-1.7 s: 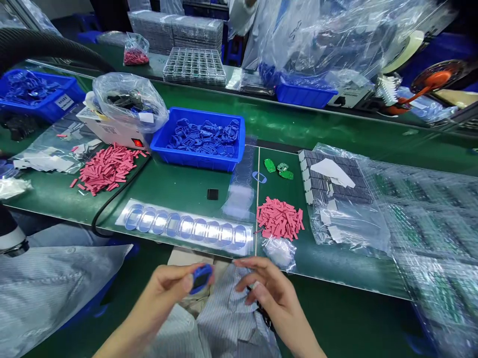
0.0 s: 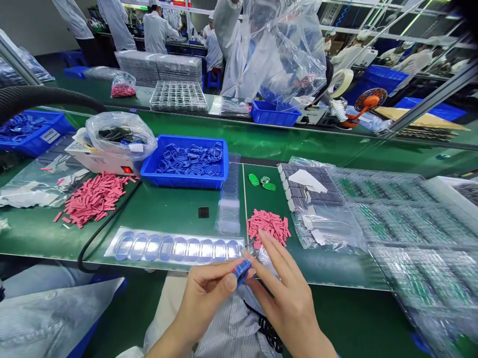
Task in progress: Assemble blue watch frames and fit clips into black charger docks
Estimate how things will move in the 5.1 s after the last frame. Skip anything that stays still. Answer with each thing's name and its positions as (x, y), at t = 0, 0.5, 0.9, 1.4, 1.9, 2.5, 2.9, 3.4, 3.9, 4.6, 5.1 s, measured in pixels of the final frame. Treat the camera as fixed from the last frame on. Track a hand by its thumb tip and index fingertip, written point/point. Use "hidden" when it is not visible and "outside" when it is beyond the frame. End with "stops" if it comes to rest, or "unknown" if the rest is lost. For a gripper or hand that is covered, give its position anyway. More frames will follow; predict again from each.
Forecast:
blue watch frame with display: (241, 271) (233, 255) (232, 205) (235, 202) (61, 313) outside (34, 338) outside (91, 304) (209, 269) (209, 264)
blue oval cover with clear window: (255, 213) (256, 192) (263, 184) (273, 174) (171, 297) outside (39, 313) (76, 317) (132, 324) (263, 271) (228, 265)
left hand: (237, 274)/(246, 263) (231, 258)/(235, 249) (234, 202)/(233, 200) (237, 203)/(237, 199) (51, 321)/(67, 298) outside (21, 346)/(38, 323) outside (89, 304)/(90, 288) (200, 267)/(206, 255) (199, 262)/(211, 249)
right hand: (254, 274)/(245, 254) (260, 200)/(255, 188) (252, 151)/(251, 151) (270, 169)/(261, 165) (139, 303)/(128, 299) (10, 335)/outside (51, 310)/(40, 320) outside (132, 330)/(113, 319) (269, 268)/(243, 262) (219, 285)/(222, 253)

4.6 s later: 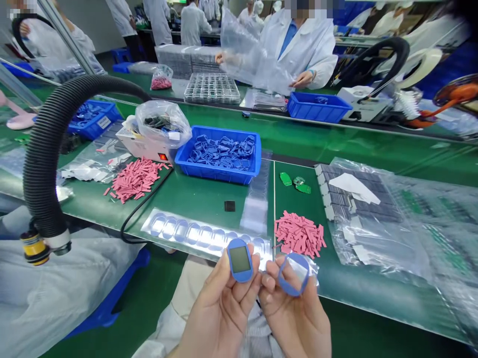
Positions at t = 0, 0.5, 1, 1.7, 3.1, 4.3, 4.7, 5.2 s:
blue watch frame with display: (240, 260) (242, 256) (243, 262) (248, 250) (256, 269) (253, 280) (253, 266) (265, 276)
blue oval cover with clear window: (294, 274) (257, 260) (250, 266) (253, 256) hidden hidden hidden hidden
left hand: (231, 256)/(238, 245) (233, 251)/(243, 241) (234, 268)/(241, 251) (242, 266)/(250, 249) (245, 273)/(255, 268) (255, 285)/(251, 282) (246, 271)/(251, 266) (261, 283)/(264, 270)
right hand: (306, 273)/(275, 261) (251, 278)/(258, 246) (247, 278)/(251, 247) (250, 266)/(257, 241) (245, 277)/(258, 255) (261, 290)/(258, 279) (262, 277)/(258, 263) (258, 274)/(269, 270)

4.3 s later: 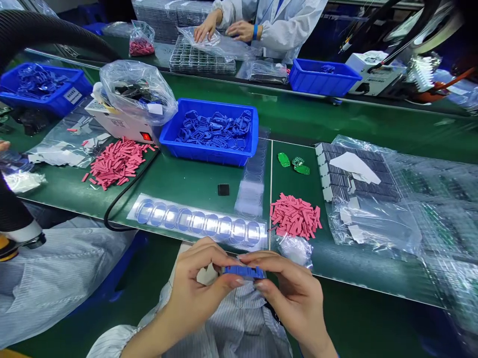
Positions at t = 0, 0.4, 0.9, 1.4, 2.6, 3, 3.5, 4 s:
blue watch frame with display: (244, 271) (245, 255) (258, 265) (256, 272) (262, 268) (277, 287) (270, 246) (255, 223)
left hand: (246, 278)/(242, 274) (237, 261)/(243, 256) (254, 273)/(257, 260) (261, 284)/(254, 267) (260, 302)/(235, 231) (264, 259)/(280, 246) (265, 234)/(275, 228) (247, 213)/(257, 211)
right hand: (253, 280)/(251, 271) (255, 265)/(250, 252) (251, 262)/(263, 259) (253, 269)/(260, 261) (269, 268)/(264, 251) (282, 271)/(265, 259) (314, 212)/(307, 200) (311, 201)/(304, 196)

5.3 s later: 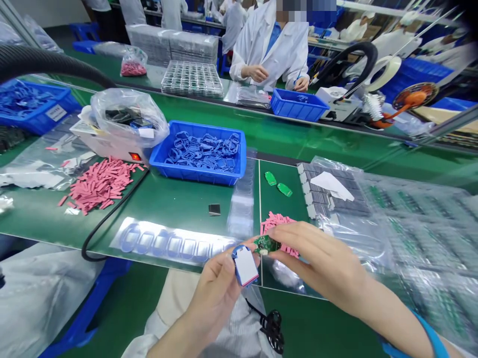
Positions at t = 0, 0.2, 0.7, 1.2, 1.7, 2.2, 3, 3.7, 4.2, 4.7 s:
blue watch frame with display: (245, 265) (239, 289) (229, 307) (221, 301) (226, 302) (233, 293) (250, 299) (257, 287) (260, 285) (280, 291)
green circuit board with components: (267, 244) (266, 254) (267, 282) (244, 289) (244, 295) (241, 288) (253, 301) (257, 295) (260, 292) (279, 290)
left hand: (231, 252)/(250, 245) (226, 262)/(247, 254) (232, 287)/(239, 259) (239, 295)/(239, 263) (247, 302)/(241, 270) (248, 295)/(239, 267) (244, 293)/(256, 279) (250, 291)/(256, 271) (250, 283)/(261, 270) (265, 303)/(267, 268)
right hand: (278, 254)/(267, 237) (276, 262)/(264, 239) (276, 300)/(270, 268) (261, 304)/(252, 273) (264, 304)/(249, 279) (279, 301)/(250, 284) (264, 292)/(259, 281) (265, 290)/(261, 281) (271, 288)/(266, 276) (281, 294)/(278, 273)

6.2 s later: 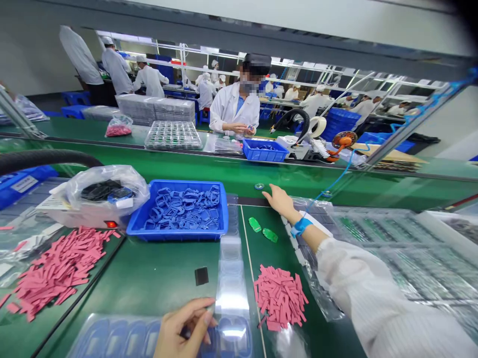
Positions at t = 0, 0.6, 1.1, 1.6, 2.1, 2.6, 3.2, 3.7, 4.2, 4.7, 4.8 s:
dark square LCD panel: (202, 275) (202, 275) (207, 274) outside outside outside outside outside outside outside outside
left hand: (210, 311)/(215, 304) (213, 324)/(218, 338) (215, 328)/(220, 338) outside outside outside outside outside outside outside outside
right hand: (263, 193)/(266, 187) (215, 281)/(214, 265) (206, 282)/(209, 272) outside outside outside outside outside outside outside outside

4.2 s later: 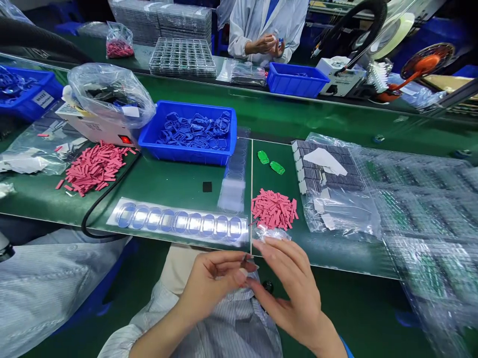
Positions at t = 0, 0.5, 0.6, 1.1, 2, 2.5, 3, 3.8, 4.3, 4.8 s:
dark square LCD panel: (249, 265) (254, 286) (254, 291) (251, 281) (256, 285) (247, 270) (238, 255) hidden hidden (286, 233)
small protective film: hidden hidden hidden hidden hidden (257, 289) (271, 240) hidden hidden hidden
left hand: (248, 273)/(250, 255) (237, 277)/(269, 280) (235, 278)/(274, 291) (255, 313)/(254, 271) (267, 326)/(265, 278) (256, 290)/(248, 257) (248, 271)/(239, 245) unknown
right hand: (259, 274)/(258, 250) (246, 299)/(250, 270) (246, 311)/(253, 276) (270, 270)/(267, 277) (270, 274)/(266, 281) (270, 282)/(263, 286) (273, 248)/(270, 243) unknown

